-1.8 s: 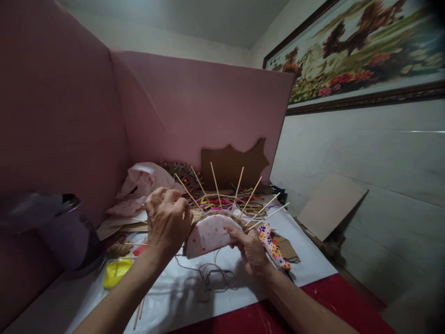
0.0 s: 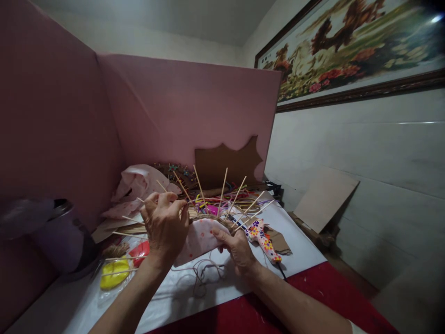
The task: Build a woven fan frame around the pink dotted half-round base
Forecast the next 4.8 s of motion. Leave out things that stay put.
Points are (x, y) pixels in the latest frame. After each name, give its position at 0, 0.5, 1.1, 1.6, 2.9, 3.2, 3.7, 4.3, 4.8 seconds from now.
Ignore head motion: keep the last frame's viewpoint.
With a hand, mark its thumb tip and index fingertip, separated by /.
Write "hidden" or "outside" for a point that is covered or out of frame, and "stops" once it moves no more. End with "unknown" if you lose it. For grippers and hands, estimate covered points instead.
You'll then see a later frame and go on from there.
pink dotted half-round fan base with sticks: (202, 238) (200, 240) (206, 229) (207, 230) (199, 247) (197, 250) (196, 250) (197, 251) (202, 229)
brown twine: (204, 271) (203, 270) (205, 271) (206, 270) (199, 279) (199, 281) (198, 282) (198, 282) (203, 269)
left hand: (186, 205)/(187, 208) (183, 208)/(185, 209) (190, 213)/(190, 216) (193, 214)/(194, 210) (188, 214)/(189, 206) (188, 213)/(189, 211) (187, 212)/(187, 215) (188, 213)/(188, 214) (186, 225)/(188, 221)
right hand: (213, 229)/(210, 225) (212, 231)/(209, 226) (219, 223)/(218, 223) (217, 225)/(216, 227) (206, 239)/(203, 233) (204, 242)/(201, 235) (204, 243)/(200, 236) (204, 244)/(200, 236) (211, 236)/(211, 226)

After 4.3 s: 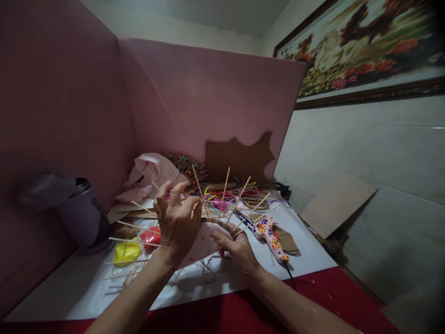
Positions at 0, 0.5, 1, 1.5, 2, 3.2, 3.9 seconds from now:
pink dotted half-round fan base with sticks: (206, 239) (213, 219) (238, 189) (237, 192) stops
brown twine: (207, 269) (215, 257) (223, 226) (222, 232) stops
left hand: (199, 202)/(199, 203) (199, 212)/(202, 209) (212, 219)/(218, 210) (212, 217)/(220, 228) (213, 225)/(217, 234) (210, 218)/(221, 228) (213, 217)/(217, 231)
right hand: (214, 233)/(210, 226) (221, 226)/(221, 217) (250, 207)/(247, 199) (253, 210)/(248, 204) stops

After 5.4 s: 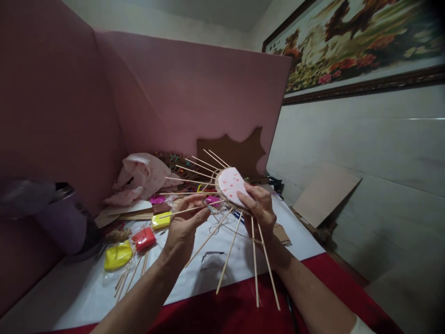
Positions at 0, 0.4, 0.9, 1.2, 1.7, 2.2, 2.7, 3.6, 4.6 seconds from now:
pink dotted half-round fan base with sticks: (232, 186) (230, 188) (230, 189) (233, 187) (234, 185) (232, 186) (220, 202) (212, 217) (209, 224)
brown twine: (217, 220) (215, 222) (214, 223) (215, 221) (228, 222) (221, 217) (215, 225) (197, 203) (186, 201)
left hand: (210, 209)/(203, 199) (210, 209)/(204, 207) (208, 210)/(202, 210) (204, 208)/(196, 191) (216, 216)/(225, 221) (210, 213)/(214, 216) (191, 200)/(187, 201) (197, 205)/(196, 206) (176, 198)/(178, 203)
right hand: (243, 203)/(238, 195) (242, 204)/(237, 196) (241, 204)/(236, 197) (243, 204)/(239, 193) (245, 203)/(240, 192) (242, 203)/(238, 194) (234, 202)/(230, 194) (224, 209)/(222, 201) (222, 211)/(218, 208)

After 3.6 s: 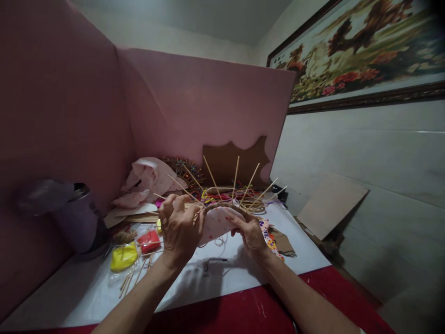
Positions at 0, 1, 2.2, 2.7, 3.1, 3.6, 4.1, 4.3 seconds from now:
pink dotted half-round fan base with sticks: (217, 223) (214, 229) (209, 237) (210, 235) (211, 233) (208, 238) (205, 242) (202, 249)
brown twine: (203, 208) (193, 205) (197, 202) (198, 201) (198, 201) (198, 203) (192, 219) (193, 223)
left hand: (203, 209)/(202, 211) (183, 202)/(185, 207) (191, 205)/(192, 207) (192, 204)/(192, 203) (192, 205)/(191, 202) (192, 206)/(194, 209) (186, 214)/(190, 221) (186, 217)/(189, 223)
right hand: (229, 215)/(227, 207) (227, 217)/(223, 214) (222, 222)/(218, 223) (223, 221)/(220, 222) (224, 220)/(222, 219) (222, 223)/(217, 222) (218, 223)/(218, 232) (239, 215)/(241, 224)

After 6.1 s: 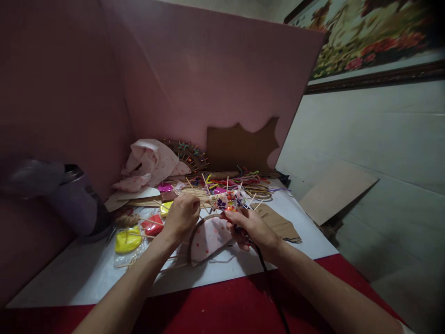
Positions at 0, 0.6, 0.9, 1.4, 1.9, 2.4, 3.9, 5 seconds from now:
pink dotted half-round fan base with sticks: (209, 238) (209, 238) (209, 238) (209, 238) (209, 238) (209, 238) (209, 238) (215, 229)
floral hot glue gun: (229, 208) (222, 204) (220, 204) (220, 204) (219, 204) (219, 204) (268, 205) (275, 222)
brown twine: (202, 210) (202, 208) (202, 209) (202, 209) (202, 209) (202, 209) (202, 209) (200, 190)
left hand: (196, 204)/(198, 212) (196, 204)/(199, 213) (196, 204)/(199, 212) (196, 204)/(199, 212) (196, 203)/(198, 212) (196, 204)/(198, 212) (195, 204)/(198, 213) (195, 192)/(200, 194)
right hand: (226, 211)/(229, 222) (219, 208)/(220, 219) (217, 209)/(218, 219) (217, 209)/(217, 219) (216, 209)/(221, 223) (216, 210)/(218, 222) (266, 210)/(271, 214) (227, 211)/(222, 211)

